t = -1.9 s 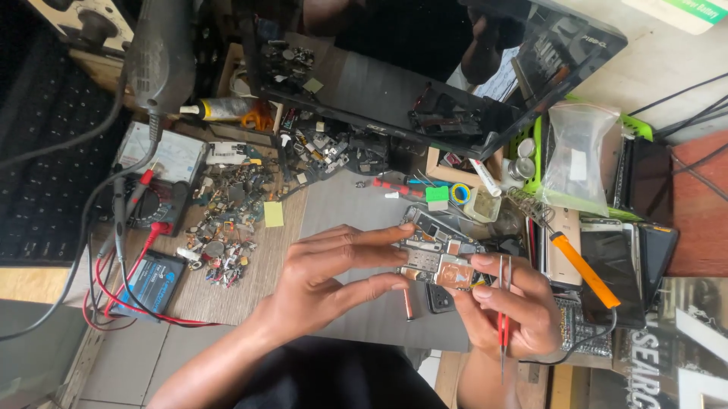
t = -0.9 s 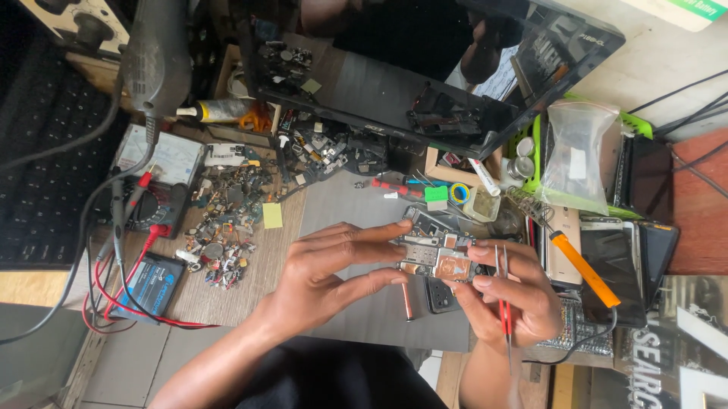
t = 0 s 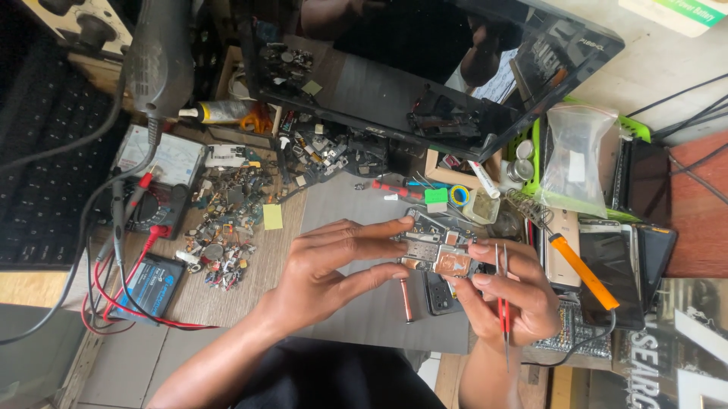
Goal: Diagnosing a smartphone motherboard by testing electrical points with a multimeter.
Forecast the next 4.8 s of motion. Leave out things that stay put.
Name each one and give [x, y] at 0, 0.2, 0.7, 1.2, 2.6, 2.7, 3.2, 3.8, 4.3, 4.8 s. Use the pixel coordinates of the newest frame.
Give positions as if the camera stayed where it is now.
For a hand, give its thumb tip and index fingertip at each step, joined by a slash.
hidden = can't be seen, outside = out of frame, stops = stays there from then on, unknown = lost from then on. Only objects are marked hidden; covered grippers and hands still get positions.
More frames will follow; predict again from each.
smartphone motherboard: [439, 258] [439, 257] [440, 256] [439, 251] [436, 254] [436, 255] [438, 263] [415, 284] stops
red-handled tweezers: [504, 307] [504, 306] [511, 304] [512, 298] [513, 303] [513, 304] [516, 322] [473, 376] stops
left hand: [403, 280]/[403, 258] [404, 283]/[403, 252] [404, 284]/[398, 245] [406, 279]/[393, 241] [402, 290]/[392, 254] [402, 290]/[392, 255] [395, 277]/[391, 241] [390, 250]/[408, 241] stops
right hand: [453, 274]/[483, 280] [454, 275]/[484, 279] [459, 278]/[490, 277] [460, 272]/[493, 271] [456, 276]/[492, 275] [456, 278]/[493, 277] [459, 295]/[494, 295] [422, 325]/[447, 348] stops

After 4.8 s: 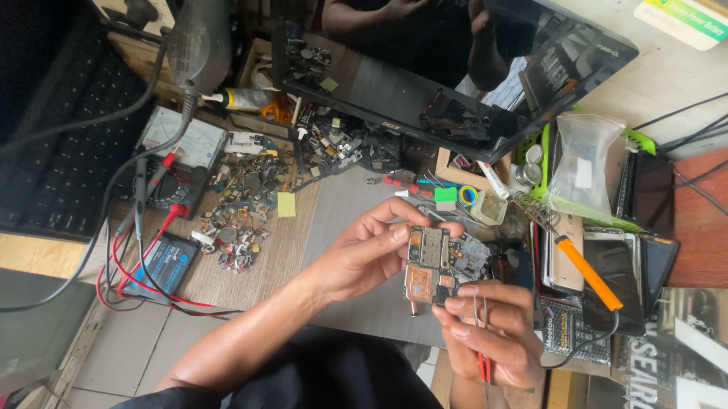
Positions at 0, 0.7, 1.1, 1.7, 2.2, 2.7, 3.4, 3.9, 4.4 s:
smartphone motherboard: [429, 266] [427, 256] [427, 255] [426, 255] [424, 255] [426, 254] [437, 239] [434, 275] [448, 247]
red-handled tweezers: [483, 358] [483, 345] [481, 342] [480, 341] [480, 340] [483, 341] [487, 322] [503, 297] [531, 301]
left hand: [406, 231]/[425, 229] [404, 223]/[424, 222] [405, 220]/[424, 220] [403, 224]/[420, 220] [402, 223]/[420, 218] [405, 223]/[421, 217] [404, 231]/[444, 201] [416, 311]/[442, 249] [429, 276]/[429, 219]
right hand: [435, 308]/[461, 328] [435, 296]/[461, 317] [435, 296]/[458, 313] [432, 291]/[456, 313] [431, 295]/[456, 313] [435, 293]/[459, 312] [435, 282]/[466, 297] [445, 311]/[467, 279] [475, 285]/[504, 276]

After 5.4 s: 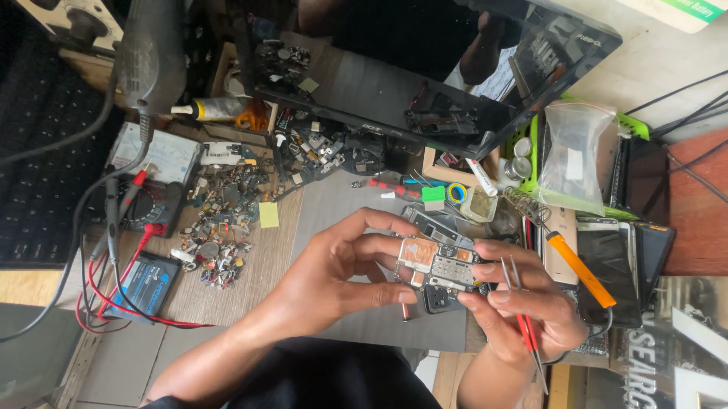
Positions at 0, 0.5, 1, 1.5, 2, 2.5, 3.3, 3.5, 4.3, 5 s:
smartphone motherboard: [438, 265] [437, 267] [437, 271] [434, 271] [436, 272] [439, 272] [424, 278] [421, 275] stops
red-handled tweezers: [524, 322] [523, 325] [524, 329] [522, 327] [524, 327] [528, 329] [471, 371] [474, 369] [476, 359] [481, 356]
left hand: [413, 298]/[414, 236] [412, 303]/[412, 239] [411, 304]/[413, 244] [411, 308]/[409, 244] [413, 308]/[411, 244] [414, 310]/[414, 242] [393, 259]/[435, 233] [390, 258]/[436, 230] [384, 262]/[435, 227] [385, 254]/[428, 226]
right hand: [466, 298]/[501, 295] [467, 300]/[500, 298] [467, 302]/[500, 302] [465, 300]/[499, 300] [468, 302]/[500, 301] [472, 305]/[502, 304] [427, 319]/[466, 344] [427, 317]/[465, 342] [427, 310]/[466, 331] [430, 311]/[472, 327]

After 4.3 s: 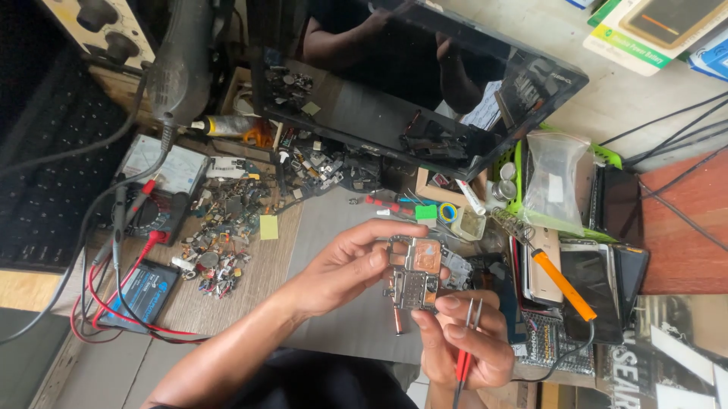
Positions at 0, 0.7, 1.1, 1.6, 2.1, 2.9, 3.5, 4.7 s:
smartphone motherboard: [414, 273] [414, 273] [414, 277] [414, 278] [413, 279] [410, 280] [440, 260] [429, 274]
red-handled tweezers: [464, 358] [469, 355] [469, 363] [468, 363] [468, 363] [465, 365] [497, 344] [500, 309]
left hand: [380, 261]/[427, 232] [381, 254]/[420, 232] [380, 261]/[420, 235] [380, 266]/[424, 238] [379, 267]/[424, 240] [377, 265]/[419, 243] [391, 250]/[418, 232] [423, 309]/[418, 241]
right hand: [419, 313]/[455, 330] [422, 314]/[461, 327] [421, 317]/[459, 333] [418, 318]/[456, 334] [417, 317]/[456, 336] [414, 318]/[452, 335] [468, 291]/[489, 304] [466, 288]/[480, 283]

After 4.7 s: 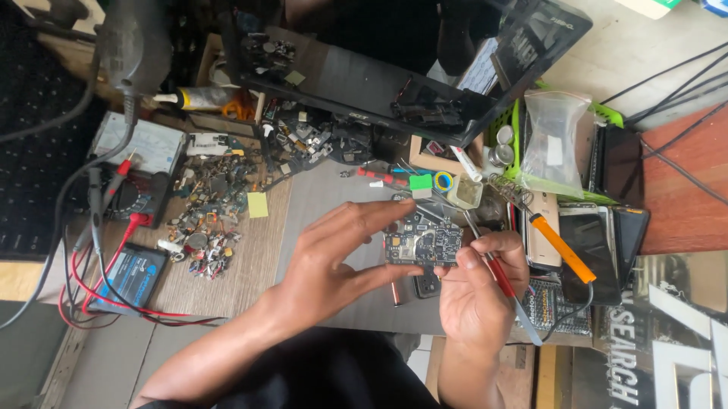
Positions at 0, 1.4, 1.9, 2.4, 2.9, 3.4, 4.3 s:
smartphone motherboard: [423, 242] [413, 254] [388, 243] [345, 242] [341, 237] stops
red-handled tweezers: [498, 274] [491, 284] [525, 267] [440, 227] [438, 221] stops
red-tipped multimeter probe: [111, 191] [111, 191] [111, 191] [111, 191] [111, 191] [102, 194] [196, 302]
black-tipped gray multimeter probe: [96, 201] [96, 201] [96, 201] [96, 201] [96, 201] [93, 212] [170, 321]
left hand: [418, 278]/[410, 207] [408, 293]/[401, 226] [387, 275]/[376, 217] [345, 258]/[341, 222] [309, 245]/[290, 210] [80, 246]/[90, 240] [180, 349]/[161, 345]
right hand: [463, 255]/[477, 249] [457, 263]/[470, 259] [500, 238]/[502, 217] [429, 236]/[446, 255] [430, 232]/[450, 225] [240, 311]/[239, 296] [256, 325]/[220, 326]

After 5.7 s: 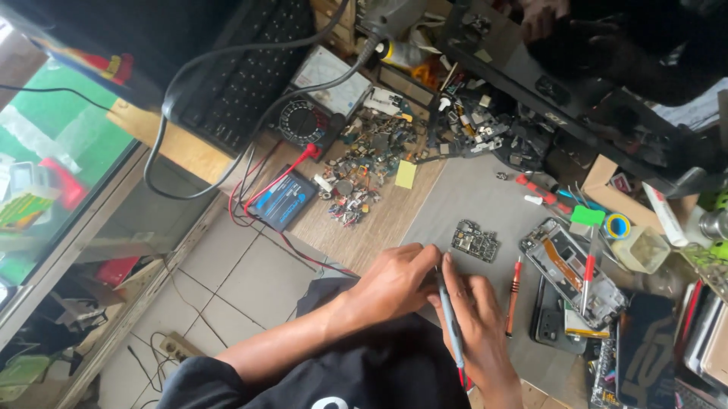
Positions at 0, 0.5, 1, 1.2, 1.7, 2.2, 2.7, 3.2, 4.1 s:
red-tipped multimeter probe: [457, 324] [516, 293] [505, 286] [502, 287] [506, 290] [502, 288] [503, 291] [496, 282] [501, 281]
black-tipped gray multimeter probe: [449, 316] [400, 285] [397, 285] [396, 285] [400, 283] [400, 284] [401, 286] [395, 285] [395, 275]
left hand: [430, 282]/[425, 270] [441, 263]/[431, 251] [440, 271]/[436, 260] [440, 271]/[443, 262] [444, 266]/[443, 254] [448, 267]/[447, 256] [449, 269]/[444, 258] [440, 270]/[444, 263] [435, 253]/[437, 245]
right hand: [432, 297]/[447, 259] [502, 276]/[498, 255] [490, 270]/[481, 260] [488, 270]/[481, 261] [495, 273]/[486, 264] [489, 271]/[481, 264] [491, 273]/[483, 267] [491, 270]/[483, 263] [506, 279]/[489, 270]

